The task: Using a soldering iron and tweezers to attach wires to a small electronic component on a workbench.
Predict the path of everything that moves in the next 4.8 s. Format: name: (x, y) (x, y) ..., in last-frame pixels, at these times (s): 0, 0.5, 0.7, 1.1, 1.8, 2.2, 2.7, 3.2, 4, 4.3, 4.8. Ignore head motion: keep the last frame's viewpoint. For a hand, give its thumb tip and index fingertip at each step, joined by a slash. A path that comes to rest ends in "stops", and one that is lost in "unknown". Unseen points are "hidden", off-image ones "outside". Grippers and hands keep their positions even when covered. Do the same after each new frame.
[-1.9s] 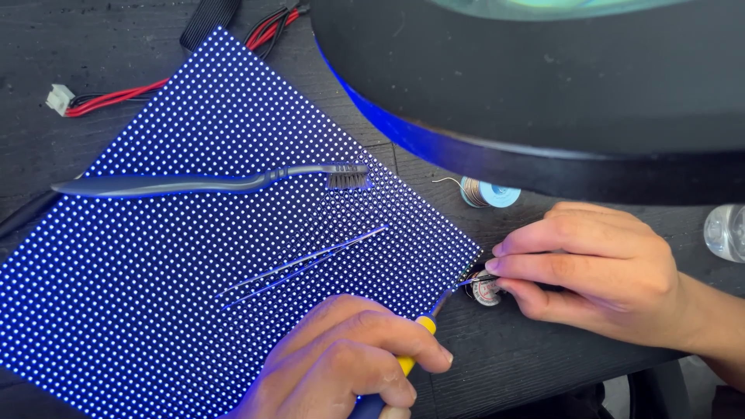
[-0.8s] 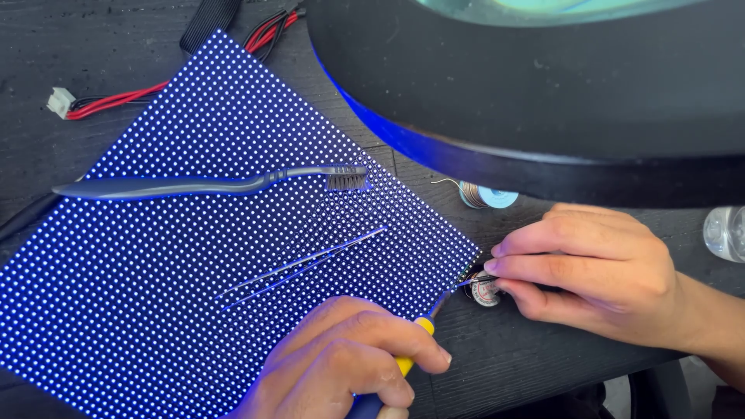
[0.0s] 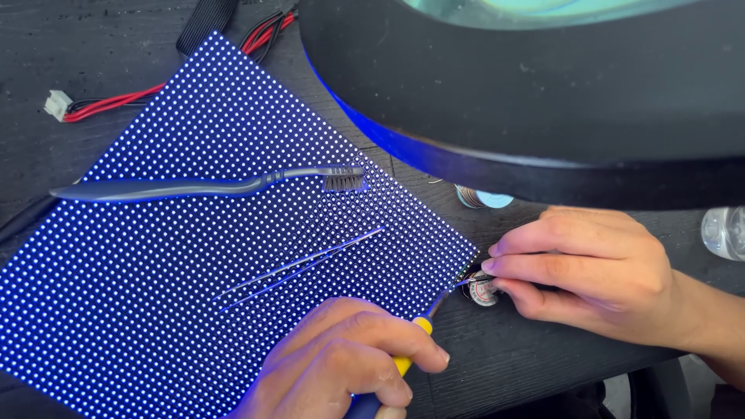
left hand: (395, 383)/(398, 410) (401, 380)/(397, 411) (399, 382)/(397, 412) (403, 388)/(395, 410) (406, 391)/(397, 408) (408, 390)/(396, 410) (410, 391)/(392, 410) (412, 396)/(393, 398) (410, 387)/(396, 412) (403, 390)/(399, 418) (403, 388)/(397, 417)

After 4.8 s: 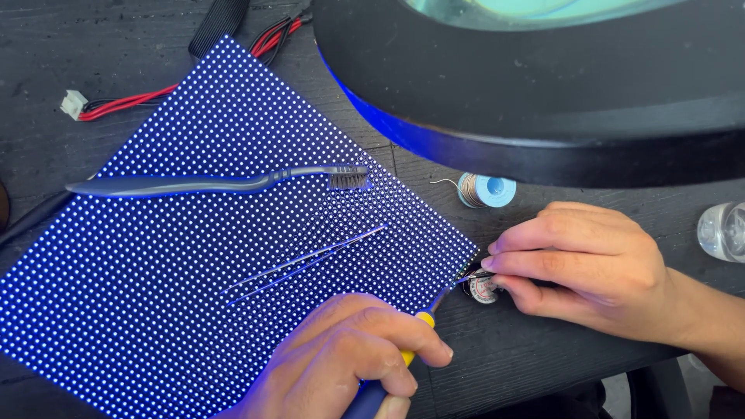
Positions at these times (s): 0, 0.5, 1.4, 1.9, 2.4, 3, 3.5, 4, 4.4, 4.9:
left hand: (406, 373)/(399, 401) (404, 376)/(403, 407) (415, 382)/(402, 414) (415, 379)/(402, 413) (413, 386)/(397, 414) (406, 376)/(405, 407) (408, 376)/(402, 405) (412, 381)/(404, 396) (410, 371)/(400, 391) (412, 363)/(397, 393)

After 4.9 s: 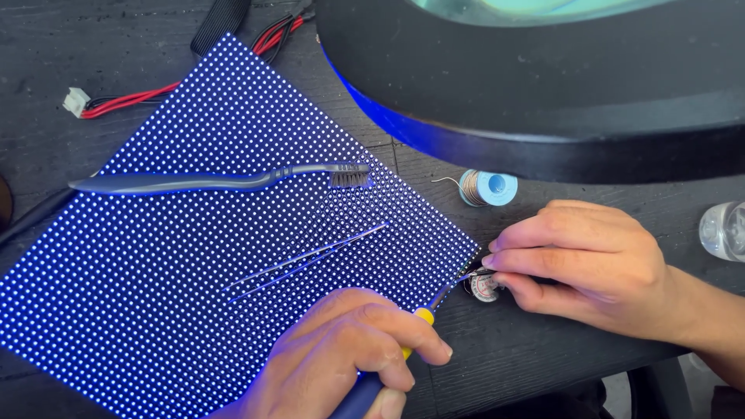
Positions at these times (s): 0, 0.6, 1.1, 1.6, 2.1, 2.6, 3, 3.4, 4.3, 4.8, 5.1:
blue and yellow soldering iron: (403, 350) (403, 348) (402, 353) (403, 351) (402, 352) (401, 351) (400, 349) (401, 350) (388, 350) (385, 340) (385, 334)
black curved tweezers: (512, 274) (511, 274) (512, 275) (512, 274) (511, 273) (510, 274) (510, 273) (509, 274) (516, 275) (534, 253) (551, 242)
left hand: (411, 360)/(396, 390) (407, 358)/(398, 379) (407, 371)/(393, 386) (408, 365)/(394, 390) (413, 364)/(396, 399) (411, 370)/(393, 397) (408, 366)/(390, 399) (402, 371)/(395, 386) (393, 370)/(379, 397) (392, 360)/(379, 385) (390, 362)/(373, 381)
right hand: (496, 277)/(495, 261) (495, 277)/(494, 261) (494, 277)/(494, 261) (494, 277)/(493, 261) (495, 278)/(496, 262) (495, 278)/(495, 262) (493, 278)/(494, 263) (493, 277)/(493, 261) (498, 281)/(496, 264) (517, 264)/(508, 245) (541, 259)/(526, 236)

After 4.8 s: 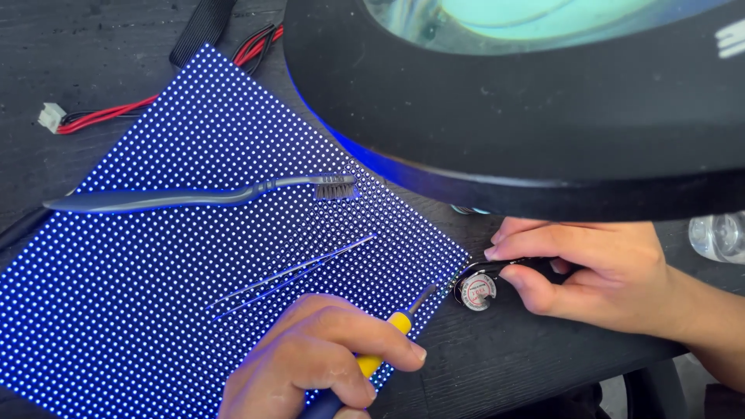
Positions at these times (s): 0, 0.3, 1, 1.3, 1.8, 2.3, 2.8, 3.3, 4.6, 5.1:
blue and yellow soldering iron: (368, 363) (370, 355) (368, 342) (368, 341) (367, 341) (370, 344) (371, 344) (371, 350) (385, 352) (381, 343)
black curved tweezers: (524, 263) (541, 250) (536, 275) (546, 264) (541, 245) (538, 237) (539, 249) (558, 246) (559, 270) (556, 285)
small black spool of copper wire: (476, 291) (476, 291) (488, 288) (510, 285) (525, 262) (517, 256) (507, 263) (510, 261) stops
left hand: (375, 386)/(363, 411) (374, 386)/(358, 403) (372, 378)/(358, 386) (371, 376)/(360, 378) (370, 371)/(357, 375) (371, 378)/(359, 369) (371, 376)/(362, 366) (368, 385)/(361, 376) (387, 374)/(387, 355) (384, 369)/(385, 351)
right hand: (506, 274)/(497, 255) (532, 267)/(516, 244) (490, 317)/(489, 263) (504, 311)/(511, 255) (532, 286)/(528, 246) (522, 285)/(510, 229) (517, 288)/(503, 239) (542, 251)/(525, 236) (537, 261)/(520, 254) (548, 285)/(526, 266)

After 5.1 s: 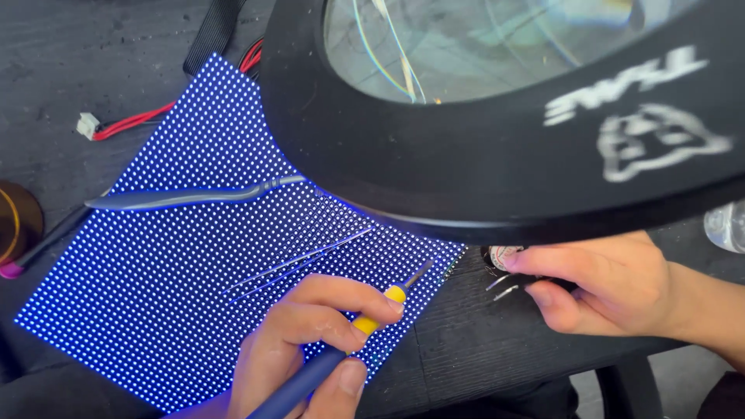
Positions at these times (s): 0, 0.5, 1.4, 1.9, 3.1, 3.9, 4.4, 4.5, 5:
blue and yellow soldering iron: (355, 334) (351, 340) (369, 345) (371, 345) (368, 339) (374, 342) (374, 342) (373, 343) (360, 352)
black curved tweezers: (544, 279) (524, 280) (551, 288) (593, 312) (536, 304) (526, 304) (524, 303) (525, 302) (558, 249)
left hand: (358, 357)/(357, 341) (355, 362)/(351, 358) (378, 370)/(369, 375) (351, 381)/(379, 386) (343, 371)/(376, 377) (363, 375)/(382, 386) (360, 374)/(382, 387) (364, 376)/(382, 387) (367, 374)/(359, 382)
right hand: (537, 279)/(515, 260) (513, 280)/(500, 255) (565, 298)/(556, 288) (558, 319)/(532, 286) (505, 314)/(489, 282) (489, 313)/(482, 280) (487, 313)/(479, 280) (487, 312)/(480, 275) (530, 273)/(507, 248)

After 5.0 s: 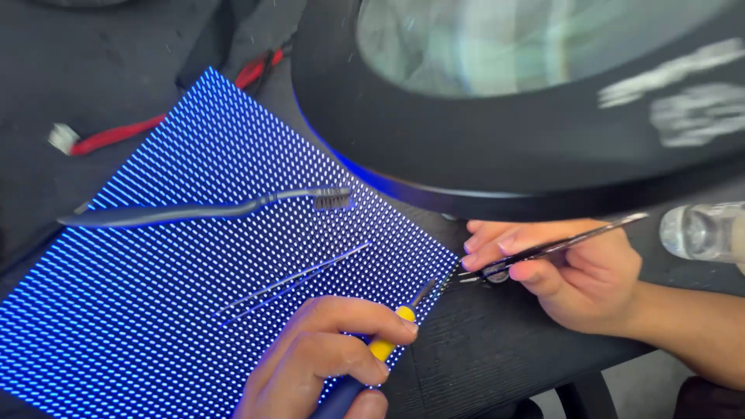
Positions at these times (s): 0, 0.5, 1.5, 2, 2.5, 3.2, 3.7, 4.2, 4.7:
blue and yellow soldering iron: (375, 355) outside outside outside outside outside outside outside outside
black curved tweezers: (552, 247) (647, 212) hidden hidden hidden hidden hidden outside (600, 253)
left hand: (383, 377)/(377, 385) outside/(397, 418) outside outside outside outside outside outside outside
right hand: (528, 271)/(504, 249) (637, 208)/(610, 199) outside unknown

